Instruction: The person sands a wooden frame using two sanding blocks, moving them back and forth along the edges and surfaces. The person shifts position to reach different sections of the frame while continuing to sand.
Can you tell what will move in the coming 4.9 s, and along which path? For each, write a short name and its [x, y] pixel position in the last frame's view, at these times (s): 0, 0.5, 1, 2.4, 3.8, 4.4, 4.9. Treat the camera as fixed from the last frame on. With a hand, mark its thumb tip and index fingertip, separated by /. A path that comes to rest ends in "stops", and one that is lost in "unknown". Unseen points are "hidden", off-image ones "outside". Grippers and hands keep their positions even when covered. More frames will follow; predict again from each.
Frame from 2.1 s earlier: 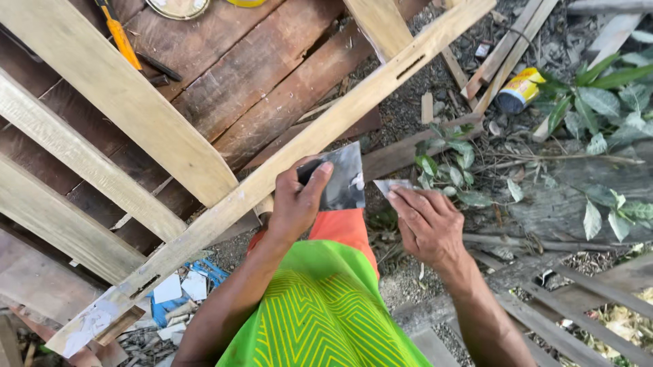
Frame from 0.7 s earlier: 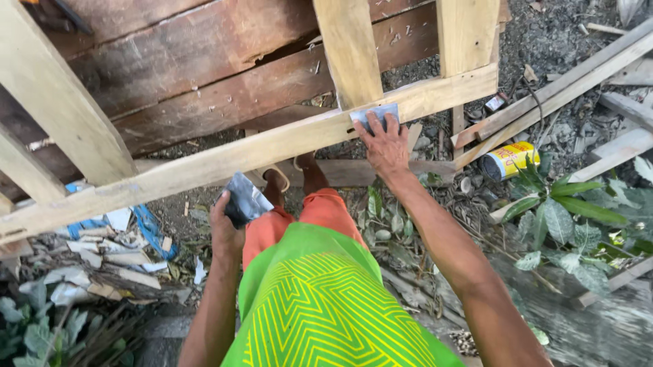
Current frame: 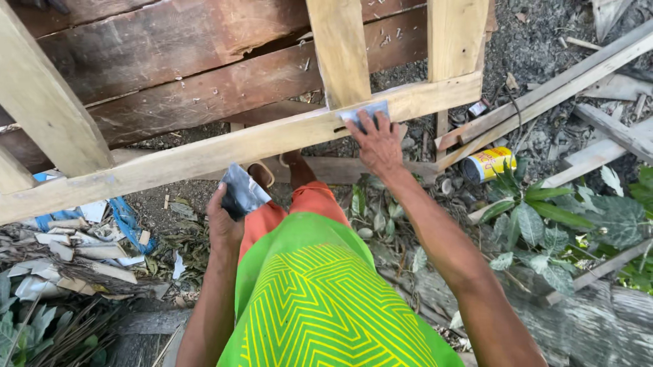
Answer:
metal putty scraper with black grip: [243, 192] [252, 188] [252, 196] [269, 189] [350, 141] [350, 140] [357, 130]
metal putty scraper with black grip: [365, 116] [381, 111] [384, 122] [285, 201] [480, 102] [472, 91] [479, 88]
left hand: [222, 186]/[231, 177] [231, 181]/[240, 173] [232, 188]/[241, 179] [258, 184]/[263, 179] [335, 139]/[339, 130] [333, 137]/[335, 127] [344, 126]/[344, 119]
right hand: [366, 143]/[348, 121] [384, 141]/[365, 116] [381, 140]/[375, 116] [288, 211]/[282, 191] [476, 124]/[461, 103] [469, 119]/[456, 93] [468, 117]/[459, 92]

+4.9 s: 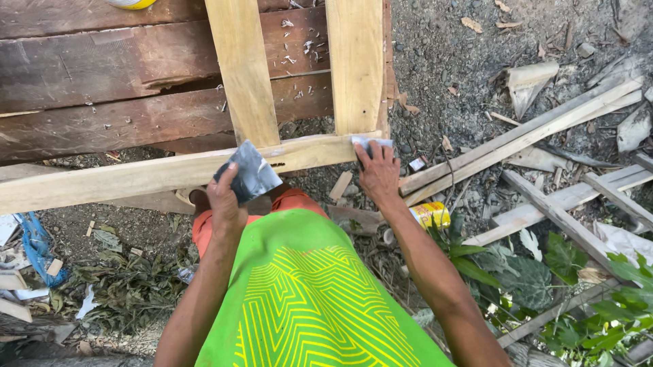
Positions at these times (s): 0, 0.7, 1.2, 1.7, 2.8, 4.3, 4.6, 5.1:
metal putty scraper with black grip: [249, 172] [305, 152] [296, 133] [363, 126] [293, 194] [303, 210] stops
metal putty scraper with black grip: [372, 147] [346, 176] [384, 140] [415, 119] [354, 113] [350, 115] [348, 119] [359, 115]
left hand: [233, 167]/[237, 160] [296, 146]/[300, 143] [292, 122]/[297, 118] [359, 111]/[358, 105] [282, 198]/[282, 189] [292, 213]/[289, 205] stops
right hand: [365, 172]/[355, 148] [357, 195]/[344, 176] [388, 166]/[371, 146] [431, 137]/[405, 124] [373, 131]/[351, 133] [369, 128]/[346, 134] [367, 132]/[344, 137] [373, 127]/[354, 133]

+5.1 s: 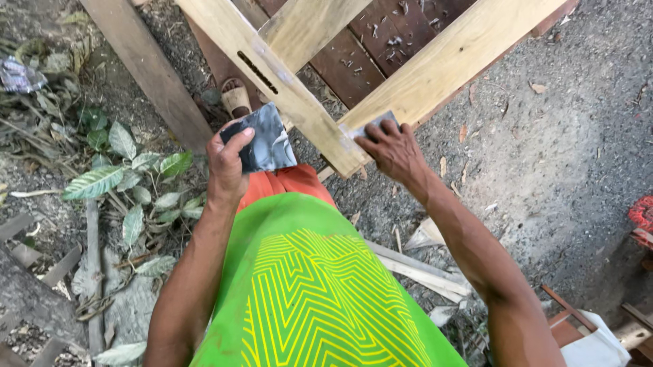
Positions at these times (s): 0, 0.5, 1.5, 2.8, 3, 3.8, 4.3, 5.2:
metal putty scraper with black grip: [260, 140] [265, 138] [241, 100] [187, 67] [186, 68] [186, 84] [194, 90] [192, 73]
metal putty scraper with black grip: [374, 128] [388, 151] [309, 102] [281, 13] [285, 21] [282, 15] [317, 53] [184, 55]
left hand: [248, 131]/[252, 121] [256, 130]/[261, 120] [231, 90]/[236, 78] [170, 58]/[176, 50] [169, 61]/[175, 52] [169, 76]/[174, 67] [177, 83]/[182, 76] [177, 65]/[187, 53]
right hand: [372, 148]/[356, 136] [389, 175]/[371, 161] [323, 129]/[295, 102] [281, 37]/[262, 25] [293, 54]/[270, 40] [284, 37]/[266, 32] [318, 86]/[306, 78] [203, 99]/[183, 62]

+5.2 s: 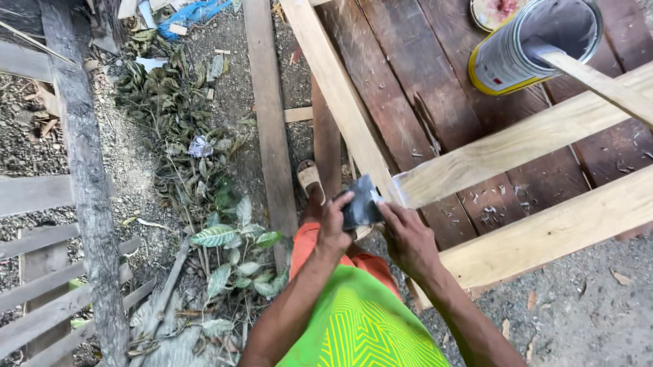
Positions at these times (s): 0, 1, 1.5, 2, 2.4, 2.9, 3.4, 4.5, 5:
metal putty scraper with black grip: [358, 203] [203, 48] outside outside [218, 16] outside outside outside outside
metal putty scraper with black grip: [381, 204] [256, 83] outside outside outside outside outside outside outside
left hand: [352, 197]/[359, 191] [190, 47]/[196, 38] outside outside outside/[219, 2] outside outside outside outside
right hand: [381, 230]/[379, 208] [261, 72]/[264, 68] outside [299, 2]/outside outside outside outside outside outside

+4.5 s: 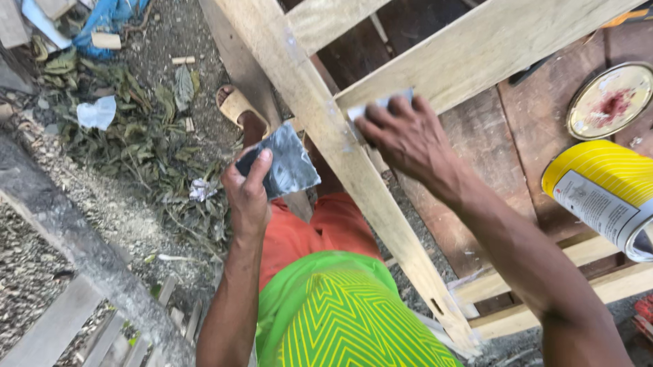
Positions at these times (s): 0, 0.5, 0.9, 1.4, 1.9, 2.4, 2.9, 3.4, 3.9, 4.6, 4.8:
metal putty scraper with black grip: [280, 164] [276, 170] [274, 174] [274, 177] [281, 178] [281, 178] [325, 182] [292, 173] [309, 185] [300, 163] [325, 149]
metal putty scraper with black grip: [381, 108] [381, 117] [376, 109] [366, 100] [390, 136] [399, 142] [381, 206] [391, 212] [367, 202] [401, 166] [375, 160]
left hand: [264, 155]/[272, 156] [261, 159]/[267, 156] [257, 164]/[264, 160] [257, 168]/[263, 163] [263, 170]/[268, 163] [263, 171]/[269, 165] [311, 171]/[317, 160] [266, 168]/[279, 170] [302, 190]/[304, 168] [278, 153]/[294, 146] [299, 138]/[314, 130]
right hand: [379, 134]/[359, 119] [379, 144]/[360, 129] [373, 136]/[353, 119] [367, 131]/[347, 113] [389, 170]/[372, 149] [391, 174]/[375, 153] [368, 208]/[364, 187] [393, 215]/[397, 189] [373, 198]/[377, 173] [411, 173]/[423, 157] [368, 179]/[375, 156]

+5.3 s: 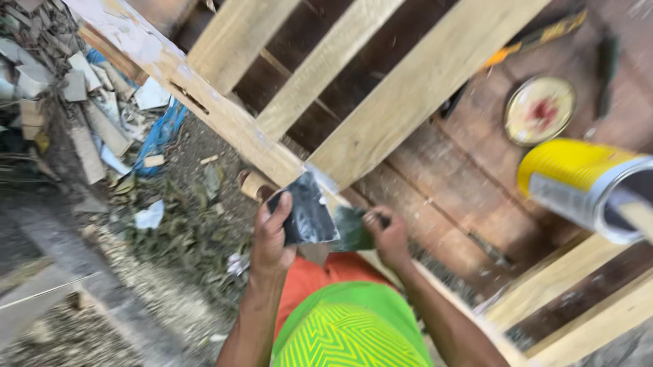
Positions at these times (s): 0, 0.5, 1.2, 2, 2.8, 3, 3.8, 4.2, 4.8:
metal putty scraper with black grip: [304, 211] [355, 211] [373, 230] [377, 166] [391, 166] [390, 173] [337, 214] [281, 227] [265, 230]
metal putty scraper with black grip: [356, 228] [387, 250] [387, 231] [399, 212] [398, 198] [401, 201] [369, 212] [352, 243] [308, 242]
left hand: [287, 198]/[295, 193] [349, 187]/[357, 187] [375, 210]/[380, 211] [363, 157]/[366, 159] [382, 166]/[379, 159] [388, 175]/[384, 167] [321, 200]/[333, 193] [253, 231]/[264, 216] [261, 239]/[259, 225]
right hand: [365, 220]/[369, 221] [397, 231]/[384, 234] [394, 231]/[382, 222] [408, 212]/[410, 208] [408, 198]/[410, 195] [409, 199]/[411, 195] [367, 239]/[372, 224] [352, 242]/[354, 224] [306, 240]/[311, 224]

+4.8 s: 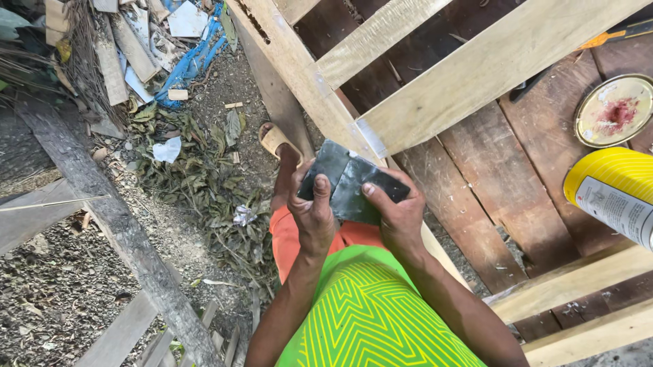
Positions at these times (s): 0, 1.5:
metal putty scraper with black grip: [367, 192] [393, 151]
left hand: [320, 177]/[317, 164] [325, 163]/[326, 155]
right hand: [367, 188]/[373, 173] [388, 156]/[390, 137]

